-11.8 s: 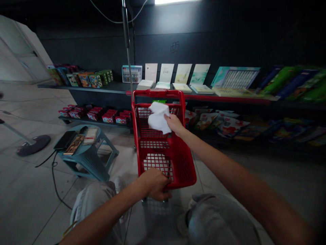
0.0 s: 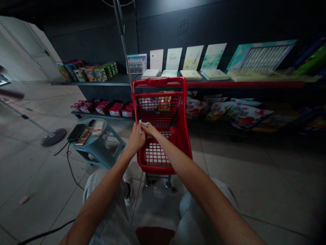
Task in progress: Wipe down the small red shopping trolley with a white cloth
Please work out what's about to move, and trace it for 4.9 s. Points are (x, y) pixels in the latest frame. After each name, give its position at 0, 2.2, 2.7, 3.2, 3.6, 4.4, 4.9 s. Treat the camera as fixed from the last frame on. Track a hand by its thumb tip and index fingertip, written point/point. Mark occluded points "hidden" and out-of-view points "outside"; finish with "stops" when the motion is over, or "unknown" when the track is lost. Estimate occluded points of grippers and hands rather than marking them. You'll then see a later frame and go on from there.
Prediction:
white cloth: (144, 126) (145, 149) (146, 153) (153, 155) (158, 156) (160, 159) (163, 160)
left hand: (143, 132)/(143, 123) (144, 130)/(142, 121) (143, 128)/(142, 119) (145, 130)/(144, 121) (145, 131)/(145, 123) (145, 132)/(146, 119) (154, 136)/(155, 126)
right hand: (140, 125)/(141, 130) (134, 143)/(135, 142) (150, 158)/(151, 160) unknown

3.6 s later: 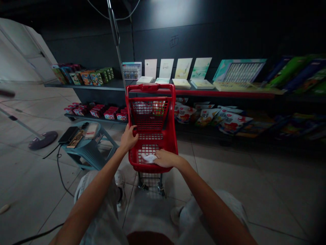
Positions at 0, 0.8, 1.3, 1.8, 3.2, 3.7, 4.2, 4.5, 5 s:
small red shopping trolley: (151, 129) (153, 132) (157, 132) (157, 130) (167, 134) (168, 134) (167, 133) (166, 131) (163, 128)
white cloth: (149, 158) (150, 161) (153, 162) (157, 162) (149, 164) (165, 146) (161, 146) (135, 153) (201, 107)
left hand: (137, 134)/(137, 127) (137, 135)/(138, 123) (144, 139)/(145, 130) (158, 165)/(155, 161) (139, 158)/(140, 160) (131, 153)/(131, 155) (127, 148)/(128, 151) (128, 144)/(130, 147) (127, 136)/(132, 135)
right hand: (155, 160)/(155, 162) (155, 163)/(156, 164) (158, 164)/(160, 164) (161, 163)/(160, 163) (155, 167)/(155, 167) (176, 145)/(177, 147) (162, 148)/(166, 147) (138, 158)/(139, 158) (204, 117)/(206, 106)

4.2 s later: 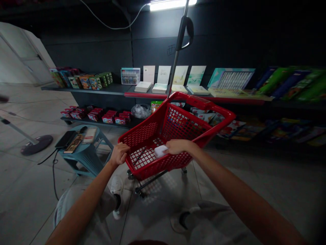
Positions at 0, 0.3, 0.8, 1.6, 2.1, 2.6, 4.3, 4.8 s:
small red shopping trolley: (167, 137) (166, 135) (163, 133) (160, 127) stops
white cloth: (161, 150) (136, 158) (200, 113) (155, 138) (203, 128) (168, 137) (151, 152) (173, 144)
left hand: (128, 154)/(129, 156) (128, 149)/(130, 152) (127, 141)/(132, 139) (143, 149)/(140, 152) (152, 143)/(148, 146) (153, 141)/(148, 147) (150, 141)/(145, 147) (151, 143)/(148, 147)
right hand: (162, 153)/(167, 151) (140, 163)/(140, 163) (203, 123)/(204, 112) (151, 146)/(145, 141) (204, 127)/(204, 124) (159, 144)/(159, 139) (143, 160)/(140, 157) (177, 142)/(174, 141)

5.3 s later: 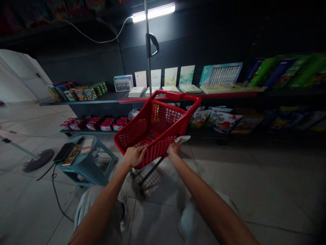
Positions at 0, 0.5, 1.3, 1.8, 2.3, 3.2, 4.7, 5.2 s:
small red shopping trolley: (155, 131) (152, 128) (155, 131) (156, 133) (156, 136) (150, 136) (138, 138) (138, 138)
white cloth: (181, 140) (149, 159) (165, 123) (164, 136) (186, 125) (174, 133) hidden (154, 138)
left hand: (146, 148)/(144, 152) (143, 147)/(141, 151) (146, 149)/(143, 152) (143, 153)/(140, 158) (130, 151)/(128, 156) (149, 151)/(150, 140) (152, 149)/(148, 145) (151, 148)/(148, 144)
right hand: (173, 140)/(172, 139) (145, 159)/(145, 157) (163, 137)/(159, 131) (161, 145)/(155, 139) (184, 136)/(178, 128) (167, 141)/(165, 137) unknown

